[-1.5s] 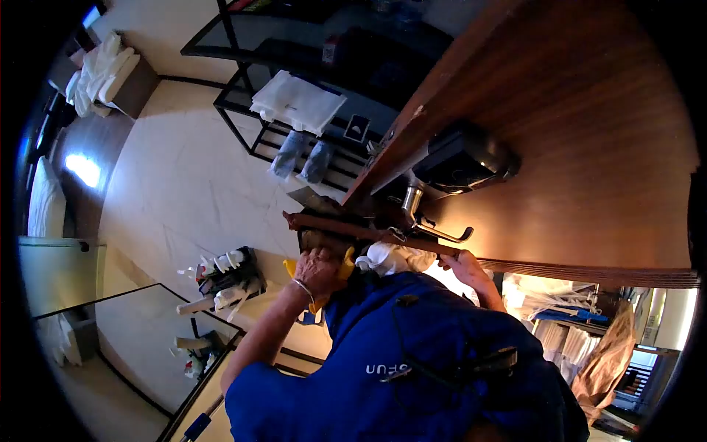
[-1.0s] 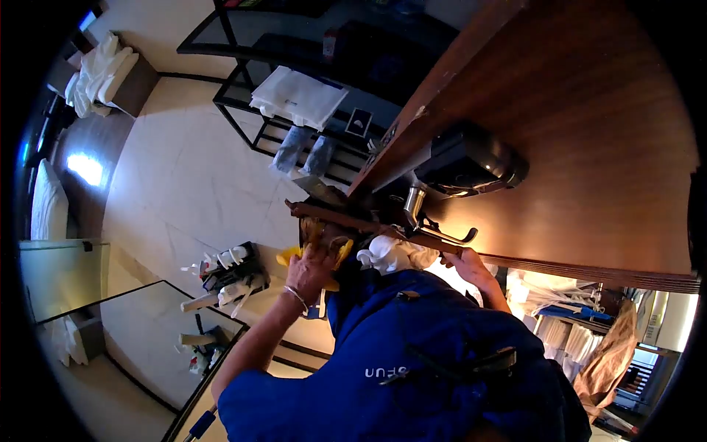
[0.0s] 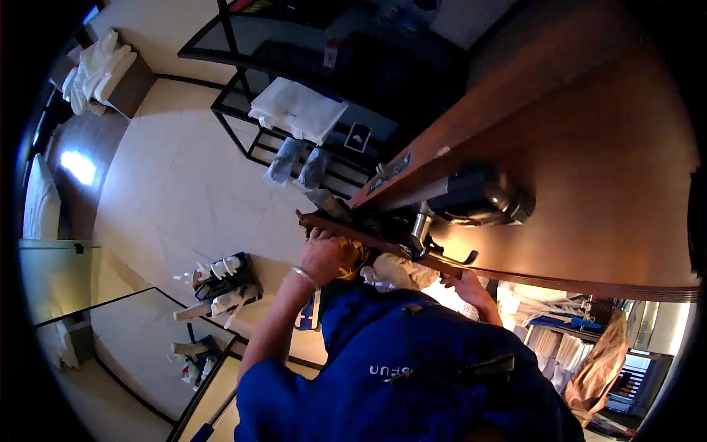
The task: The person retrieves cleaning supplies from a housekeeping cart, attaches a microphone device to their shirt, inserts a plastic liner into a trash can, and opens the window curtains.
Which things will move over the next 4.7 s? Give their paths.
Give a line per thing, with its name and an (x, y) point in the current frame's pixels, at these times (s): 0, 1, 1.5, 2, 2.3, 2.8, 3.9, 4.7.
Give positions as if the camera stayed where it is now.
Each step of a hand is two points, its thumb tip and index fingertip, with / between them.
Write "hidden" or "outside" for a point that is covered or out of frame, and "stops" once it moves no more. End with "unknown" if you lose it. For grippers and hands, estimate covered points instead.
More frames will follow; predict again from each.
yellow cloth: (349, 259) (322, 257) (322, 257) (322, 257) (322, 257) hidden hidden hidden
small clear packet with dark print: (358, 137) (356, 130) (323, 131) (285, 135) (258, 289) hidden (613, 402) (615, 375)
left hand: (350, 252)/(346, 237) (352, 144)/(358, 138) (305, 134)/(306, 127) (289, 137)/(284, 134) (261, 286)/(253, 280) (443, 312)/(440, 304) (603, 287)/(603, 280) (600, 245)/(600, 243)
right hand: (446, 276)/(442, 273) (438, 283)/(435, 284) (437, 270)/(433, 274) (445, 276)/(440, 280) (445, 289)/(442, 289) (499, 356)/(497, 356) (615, 405)/(614, 405) (622, 372)/(622, 374)

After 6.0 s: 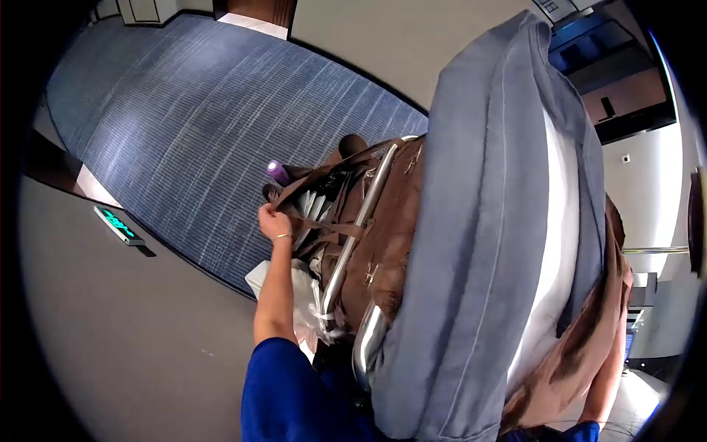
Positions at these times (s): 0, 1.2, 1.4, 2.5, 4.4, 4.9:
left hand: (274, 212)/(271, 205) (278, 232)/(275, 232) (288, 228)/(284, 223) (289, 233)/(288, 230) outside outside
right hand: (609, 264)/(610, 257) (374, 247)/(420, 244) (373, 256)/(419, 246) (370, 253)/(416, 250) outside outside

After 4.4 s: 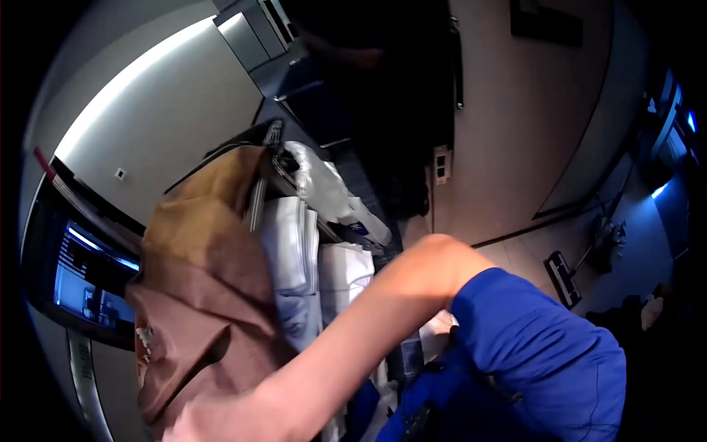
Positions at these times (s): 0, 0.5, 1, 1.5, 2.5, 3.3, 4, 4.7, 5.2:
flat white packet: hidden (508, 186) (592, 201) (642, 264) (669, 302) (637, 371) hidden hidden hidden
left hand: outside/(236, 434) (464, 250)/(461, 232) (588, 177)/(593, 193) (648, 253)/(649, 256) (674, 295)/(671, 296) (633, 307)/(635, 309) (606, 298)/(606, 299) (584, 336)/(582, 337) (560, 344)/(559, 342)
right hand: outside/(200, 432) (520, 184)/(512, 180) (613, 192)/(610, 187) (663, 274)/(664, 273) (650, 302)/(645, 308) (646, 305)/(642, 307) unknown

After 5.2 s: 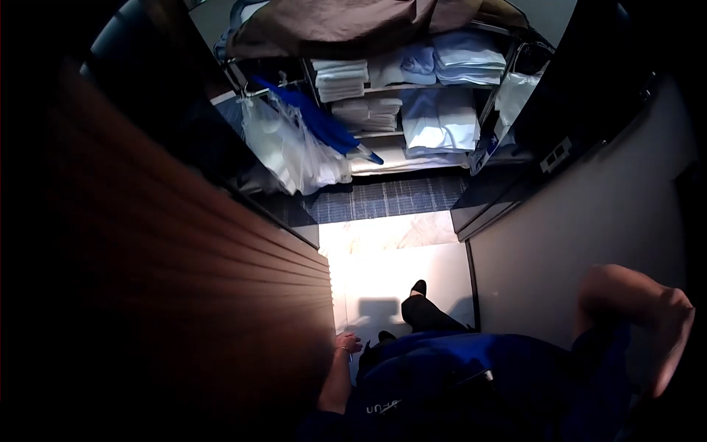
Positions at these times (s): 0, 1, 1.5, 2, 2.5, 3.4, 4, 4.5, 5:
small dark cutter: hidden hidden hidden hidden (428, 91) (418, 113) (425, 122) (436, 152) (406, 102)
left hand: (356, 336)/(359, 336) (334, 219)/(337, 218) (356, 160)/(355, 159) (387, 156)/(387, 159) (425, 88)/(427, 91) (418, 122)/(416, 124) (416, 124)/(418, 128) (371, 108)/(369, 104) (364, 103)/(362, 98)

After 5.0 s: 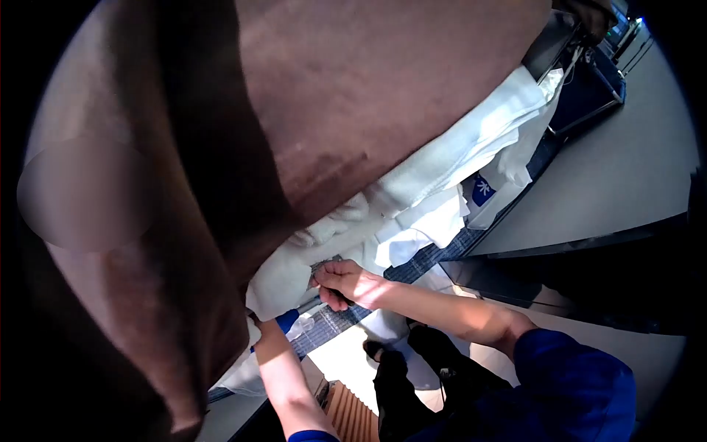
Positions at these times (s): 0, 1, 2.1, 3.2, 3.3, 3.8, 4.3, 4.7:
small dark cutter: (341, 297) hidden hidden hidden hidden hidden (398, 395) hidden
white binding string: hidden (279, 298) (281, 299) (270, 301) (275, 318) (298, 388) (340, 426) (302, 404)
left hand: (265, 279)/(255, 268) (231, 241)/(218, 230) (221, 252)/(225, 242) (250, 291)/(235, 280) (256, 291)/(243, 279) (322, 421)/(329, 426) outside outside/(350, 441)
right hand: (317, 275)/(315, 288) (279, 263)/(270, 254) (253, 251)/(254, 237) (261, 273)/(252, 259) (263, 275)/(253, 261) (397, 325)/(395, 317) (415, 390)/(415, 384) outside

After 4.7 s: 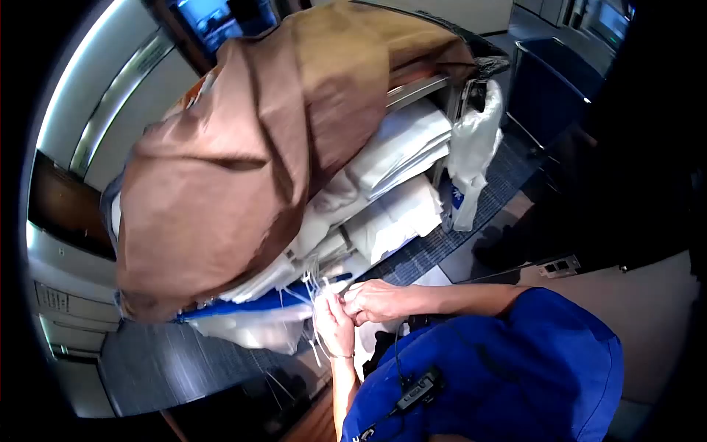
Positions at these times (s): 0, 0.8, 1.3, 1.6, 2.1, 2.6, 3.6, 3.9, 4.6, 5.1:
white binding string: (315, 290) (365, 279) (381, 262) (354, 257) (375, 284) (385, 306) (366, 276) (376, 259) (551, 30) hidden
left hand: (332, 297)/(336, 299) (378, 276)/(385, 285) (356, 267)/(359, 268) (346, 245)/(354, 241) (370, 295)/(370, 289) (372, 303)/(382, 317) (360, 287)/(370, 280) (369, 265)/(380, 265) (366, 248)/(370, 251) (369, 288)/(367, 288)
right hand: (359, 323)/(356, 316) (420, 81)/(426, 65) (411, 251)/(410, 264) (378, 289)/(377, 296) (378, 294)/(383, 300) (379, 283)/(379, 283) (364, 286)/(375, 284) (374, 266)/(380, 265) (546, 32)/(556, 29) (490, 125)/(495, 131)

